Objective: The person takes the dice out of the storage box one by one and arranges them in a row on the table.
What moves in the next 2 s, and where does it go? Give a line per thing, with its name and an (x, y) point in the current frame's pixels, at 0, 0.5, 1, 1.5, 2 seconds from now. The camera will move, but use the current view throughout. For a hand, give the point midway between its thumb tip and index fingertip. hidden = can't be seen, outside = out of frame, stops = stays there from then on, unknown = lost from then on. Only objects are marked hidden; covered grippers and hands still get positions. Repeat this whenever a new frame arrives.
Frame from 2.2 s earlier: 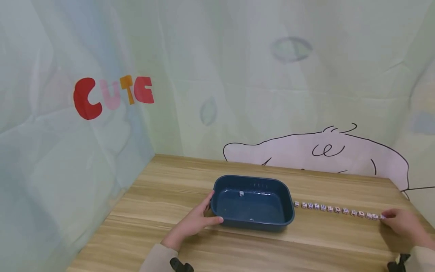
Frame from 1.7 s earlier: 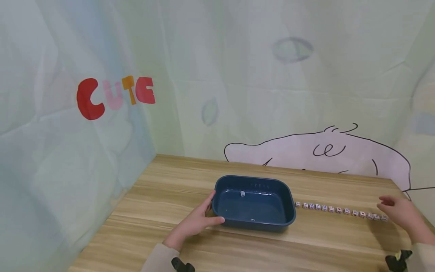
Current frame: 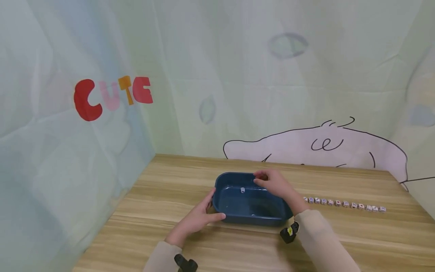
right hand: (246, 177) (235, 182) (236, 187) (234, 189) (233, 191)

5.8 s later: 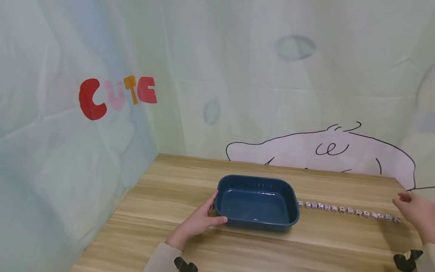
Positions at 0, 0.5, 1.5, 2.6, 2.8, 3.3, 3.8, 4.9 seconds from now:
right hand: (385, 192) (329, 169) (261, 205) (249, 216) (245, 216) (240, 216) (240, 215) unknown

